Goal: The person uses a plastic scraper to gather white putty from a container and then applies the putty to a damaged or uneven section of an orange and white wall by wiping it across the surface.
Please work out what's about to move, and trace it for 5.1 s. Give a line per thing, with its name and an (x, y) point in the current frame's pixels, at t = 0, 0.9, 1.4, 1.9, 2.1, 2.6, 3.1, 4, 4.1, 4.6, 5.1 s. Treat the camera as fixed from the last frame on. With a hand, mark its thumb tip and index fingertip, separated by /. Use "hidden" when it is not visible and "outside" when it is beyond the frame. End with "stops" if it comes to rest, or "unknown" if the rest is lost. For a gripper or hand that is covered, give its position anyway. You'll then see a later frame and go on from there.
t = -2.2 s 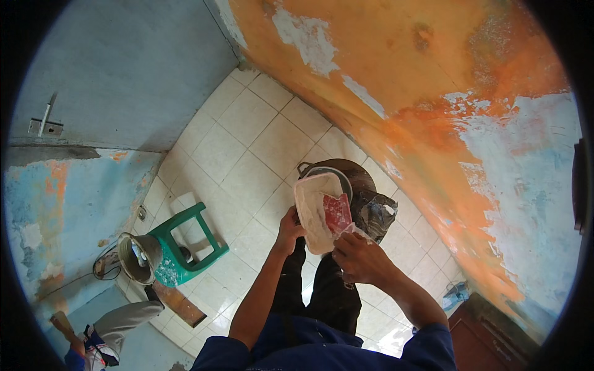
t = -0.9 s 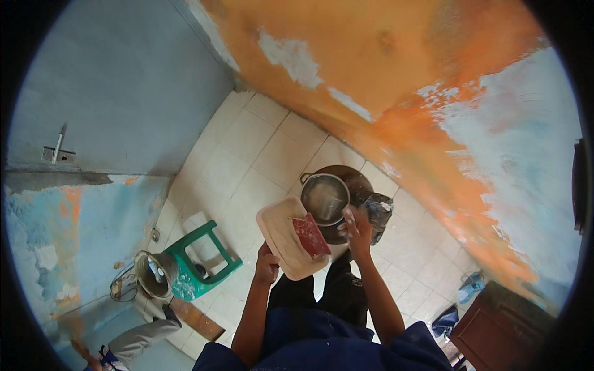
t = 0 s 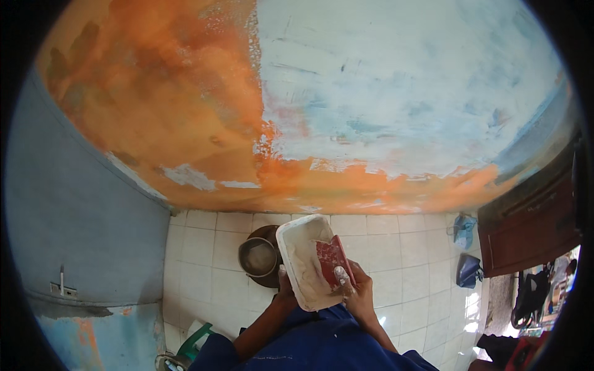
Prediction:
rectangular plastic putty container: (311, 262) (363, 249) (370, 251) (356, 253) (357, 252) (353, 253) (355, 255) (353, 254) (351, 257) (353, 255) (355, 253)
red plastic scraper: (332, 262) (392, 251) (380, 247) (378, 239) (365, 244) (371, 241) (375, 239) (359, 255) (370, 249) (355, 258) (355, 261)
left hand: (278, 266)/(309, 250) (349, 258)/(358, 242) (351, 261)/(364, 244) (331, 260)/(353, 242) (330, 261)/(352, 242) (326, 260)/(348, 242) (333, 260)/(355, 245) (325, 262)/(346, 240) (320, 264)/(346, 243) (327, 261)/(343, 237) (331, 262)/(341, 240)
right hand: (338, 270)/(336, 260) (400, 266)/(401, 258) (391, 266)/(388, 252) (385, 252)/(382, 241) (377, 262)/(372, 250) (374, 252)/(371, 244) (379, 252)/(376, 243) (368, 266)/(369, 264) (377, 263)/(379, 262) (364, 269)/(366, 268) (366, 271)/(368, 270)

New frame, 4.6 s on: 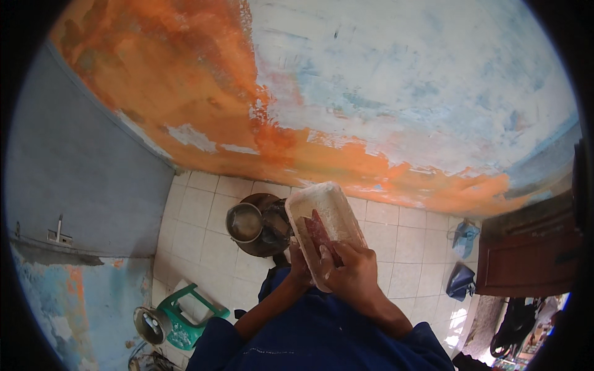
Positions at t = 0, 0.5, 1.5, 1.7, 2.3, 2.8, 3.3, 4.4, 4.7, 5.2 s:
red plastic scraper: (318, 236) (315, 239) (320, 239) (318, 241) (328, 236) (339, 229) (337, 227) (348, 232) (346, 235) (356, 224)
left hand: (294, 234)/(319, 213) (298, 236)/(317, 216) (289, 239)/(318, 218) (289, 241)/(315, 219) (287, 239)/(326, 219) (296, 236)/(326, 221) (297, 236)/(328, 224) (293, 234)/(328, 224) (292, 232)/(326, 222) (289, 230)/(325, 216)
right hand: (325, 251)/(329, 249) (326, 252)/(329, 252) (327, 257)/(332, 256) (326, 256)/(330, 258) (337, 252)/(339, 249) (343, 241)/(351, 249) (339, 243)/(341, 243) (356, 243)/(357, 240) (349, 248)/(355, 254) (357, 236)/(361, 237)

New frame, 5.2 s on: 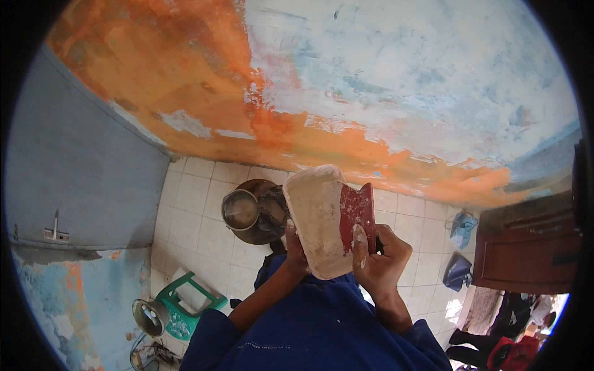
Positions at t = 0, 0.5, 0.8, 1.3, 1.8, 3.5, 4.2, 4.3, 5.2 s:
rectangular plastic putty container: (320, 222) (328, 224) (328, 225) (326, 221) (322, 224) (331, 227) (330, 230) stops
red plastic scraper: (356, 217) (339, 220) (354, 209) (340, 229) (351, 210) (361, 219) (331, 238) (343, 234) (341, 235)
left hand: (285, 221)/(322, 205) (296, 221)/(328, 209) (294, 221)/(330, 210) (289, 220)/(323, 207) (290, 219)/(325, 205) (303, 223)/(335, 213) (298, 227)/(325, 217) (298, 227)/(327, 217) (285, 225)/(323, 213)
right hand: (357, 230)/(361, 230) (346, 235)/(353, 237) (357, 224)/(362, 226) (341, 248)/(347, 244) (350, 224)/(357, 228) (362, 237)/(368, 238) (338, 251)/(341, 253) (351, 249)/(353, 252) (349, 251)/(351, 253)

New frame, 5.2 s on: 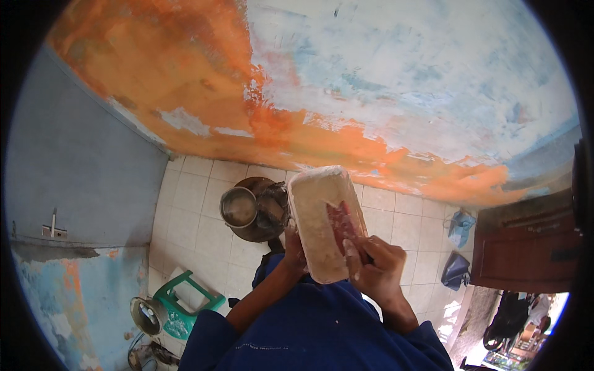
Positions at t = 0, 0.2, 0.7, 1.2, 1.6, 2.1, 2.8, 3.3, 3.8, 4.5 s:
red plastic scraper: (341, 227) (353, 223) (344, 232) (339, 217) (337, 213) (357, 211) (347, 213) (341, 220) (331, 217) (333, 223)
right hand: (349, 243)/(351, 245) (355, 241)/(357, 231) (346, 247)/(354, 256) (341, 231)/(346, 237) (343, 226)/(347, 233) (359, 224)/(367, 237) (350, 229)/(356, 234) (344, 236)/(351, 243) (332, 231)/(337, 233) (336, 238)/(339, 240)

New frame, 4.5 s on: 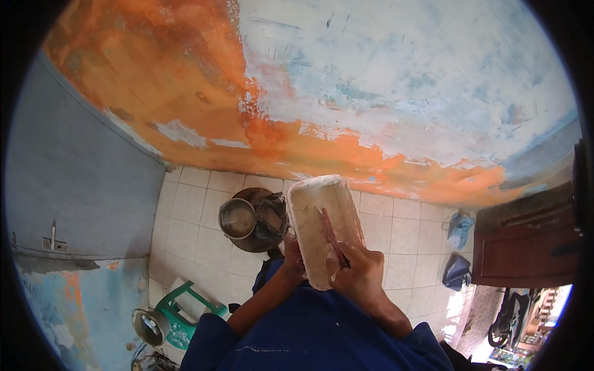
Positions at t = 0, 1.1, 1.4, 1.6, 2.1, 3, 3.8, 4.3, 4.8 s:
red plastic scraper: (330, 236) (352, 216) (327, 227) (352, 222) (337, 231) (305, 239) (321, 228) (340, 225) (362, 222)
left hand: (285, 228)/(321, 213) (291, 226)/(329, 214) (294, 224)/(327, 207) stops
right hand: (333, 250)/(336, 252) (353, 229)/(360, 237) (333, 238)/(343, 249) (356, 235)/(363, 244) (339, 245)/(341, 246) (314, 264)/(317, 263) (327, 244)/(333, 252) (344, 239)/(349, 244) (361, 235)/(366, 245)

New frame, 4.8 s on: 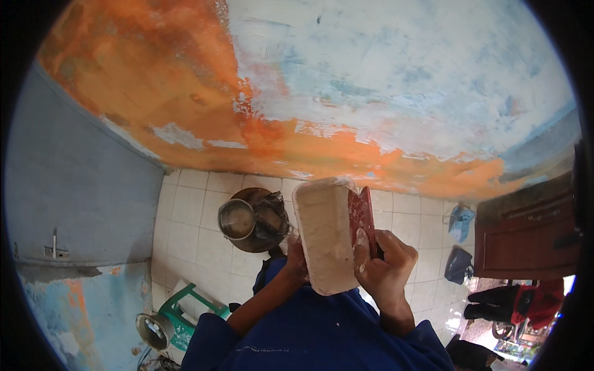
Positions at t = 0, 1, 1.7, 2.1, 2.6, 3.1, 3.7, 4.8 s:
red plastic scraper: (361, 221) (335, 217) (327, 235) (349, 217) (337, 226) (344, 219) (340, 230) (345, 223)
left hand: (294, 229)/(328, 217) (290, 228)/(325, 210) (288, 223)/(321, 210) (289, 221)/(322, 208) (290, 221)/(323, 206) (289, 220)/(323, 208) (301, 225)/(332, 219) (278, 225)/(318, 211)
right hand: (360, 234)/(365, 244) (337, 231)/(345, 238) (334, 253)/(340, 254) (354, 234)/(357, 230) (338, 244)/(343, 245) (350, 234)/(353, 229) (345, 250)/(348, 249) (351, 242)/(355, 243)

